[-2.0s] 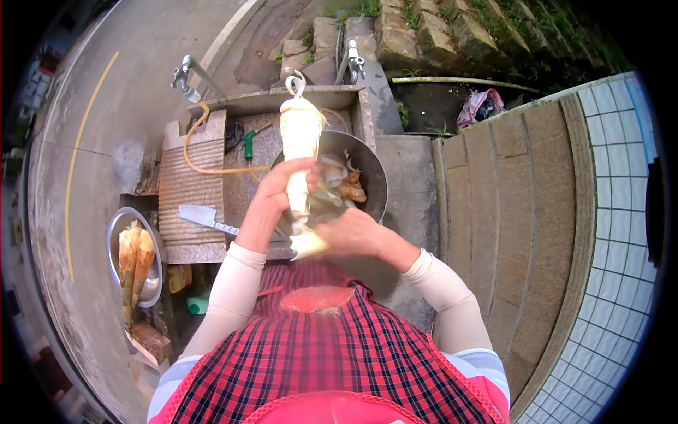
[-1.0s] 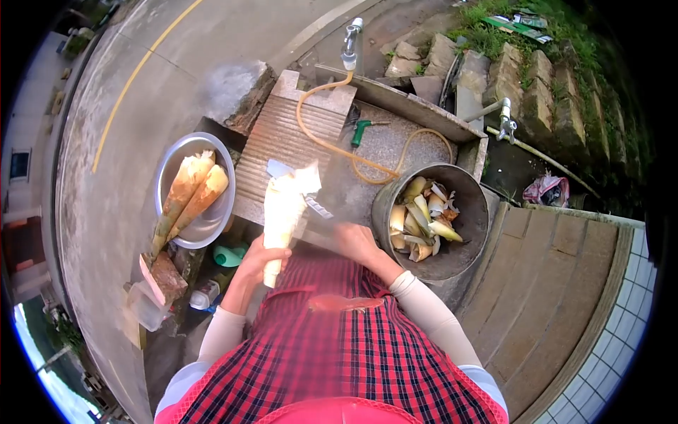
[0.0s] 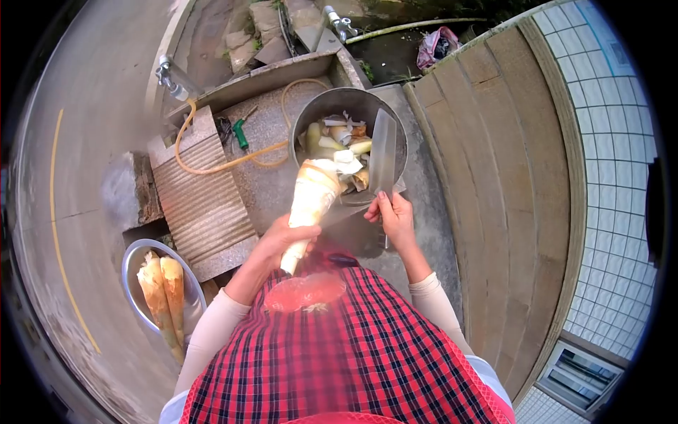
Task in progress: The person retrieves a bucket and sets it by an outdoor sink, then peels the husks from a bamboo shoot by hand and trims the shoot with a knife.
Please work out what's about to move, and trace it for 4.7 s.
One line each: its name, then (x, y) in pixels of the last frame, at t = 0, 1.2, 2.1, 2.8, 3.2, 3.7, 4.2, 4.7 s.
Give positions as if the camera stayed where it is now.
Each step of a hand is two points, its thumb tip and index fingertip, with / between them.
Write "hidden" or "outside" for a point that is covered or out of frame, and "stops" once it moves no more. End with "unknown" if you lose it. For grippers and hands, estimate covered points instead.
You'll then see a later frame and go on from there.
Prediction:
peeled white bamboo shoot: (308, 207) (347, 202) (339, 199) (337, 203) (335, 197) (339, 201) stops
steel cleaver knife: (382, 170) (340, 192) (364, 155) (336, 190) (364, 152) (336, 188) (355, 155) (345, 160)
left hand: (318, 231)/(315, 223) (358, 213)/(357, 214) (339, 205)/(342, 213) (325, 193)/(340, 200) (320, 190)/(342, 198) (329, 194)/(348, 201) (328, 193)/(349, 200) (334, 195)/(353, 202)
right hand: (381, 193)/(375, 203) (371, 205)/(366, 187) (379, 170)/(381, 170) (369, 202)/(363, 182) (372, 173)/(370, 173) (370, 205)/(363, 182) (374, 180)/(368, 166) (371, 181)/(369, 165)

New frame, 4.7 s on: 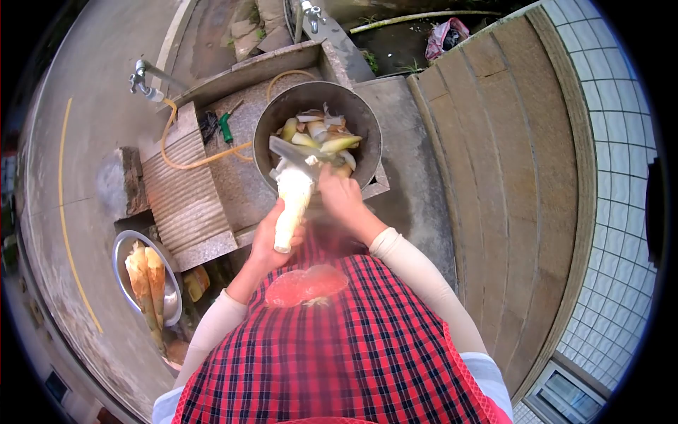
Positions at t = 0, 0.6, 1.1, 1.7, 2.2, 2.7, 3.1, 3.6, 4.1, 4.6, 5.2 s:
steel cleaver knife: (304, 160) (285, 207) (308, 163) (291, 192) (318, 148) (321, 146) (285, 198) (317, 145) (287, 189) (303, 207) (319, 155)
left hand: (280, 200)/(302, 208) (277, 201)/(295, 206) (279, 197)/(301, 206) (279, 197)/(297, 208) (271, 197)/(296, 208) (266, 200)/(293, 210) (270, 204)/(288, 208) (273, 207)/(297, 215) (271, 204)/(293, 210) (270, 208)/(291, 214) (275, 211)/(297, 217)
right hand: (331, 184)/(331, 166) (319, 226)/(310, 199) (335, 188)/(335, 168) (326, 210)/(318, 183) (334, 174)/(333, 164) (340, 170)/(339, 157) (324, 215)/(314, 191) (337, 171)/(336, 155) (323, 208)/(317, 184) (343, 226)/(329, 199) (344, 177)/(342, 163)

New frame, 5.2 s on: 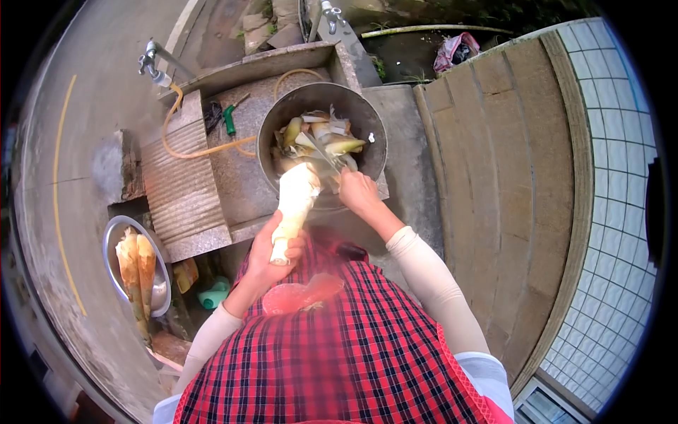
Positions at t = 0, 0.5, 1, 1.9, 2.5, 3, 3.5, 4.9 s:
steel cleaver knife: (325, 158) (318, 156) (319, 168) (323, 150) (294, 209) (325, 164) (293, 195) (324, 146)
left hand: (279, 210)/(300, 218) (274, 213)/(298, 221) (288, 227)/(302, 227) (299, 215)/(301, 216) (293, 225)/(298, 223) (297, 226)/(303, 221) (299, 219)/(302, 220) (293, 234)/(294, 223)
right hand: (348, 182)/(347, 168) (339, 174)/(340, 166) (332, 187)/(333, 179) (334, 175)/(334, 176) (330, 229)/(325, 201) (344, 185)/(344, 174) (326, 216)/(324, 190) (337, 169)/(339, 169)

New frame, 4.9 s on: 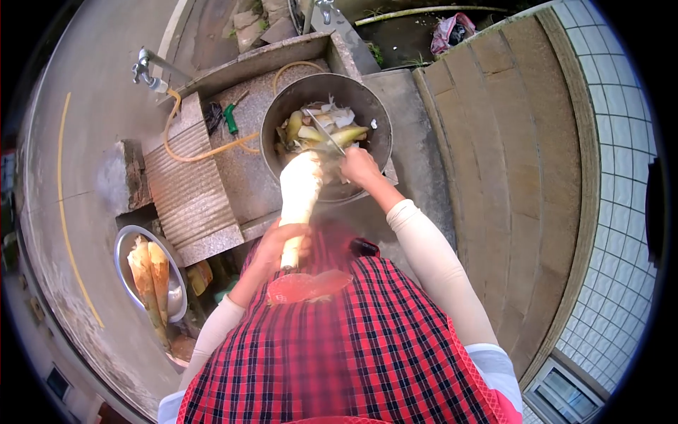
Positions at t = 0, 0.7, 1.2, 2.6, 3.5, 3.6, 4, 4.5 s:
steel cleaver knife: (329, 137) (315, 124) (307, 181) (304, 200) (308, 156) (320, 146) (301, 185) (322, 148)
left hand: (306, 229)/(306, 217) (311, 207)/(308, 209) (315, 210)/(312, 212) (294, 197)/(308, 204) (293, 187)/(315, 200) (296, 188)/(317, 203) (301, 196)/(308, 207) (296, 210)/(296, 208)
right hand: (344, 159)/(346, 159) (316, 145)/(307, 149) (344, 198)/(342, 172) (346, 217)/(338, 194) (338, 182)/(339, 167) (341, 165)/(340, 166) (338, 202)/(332, 181) (348, 167)/(349, 167)

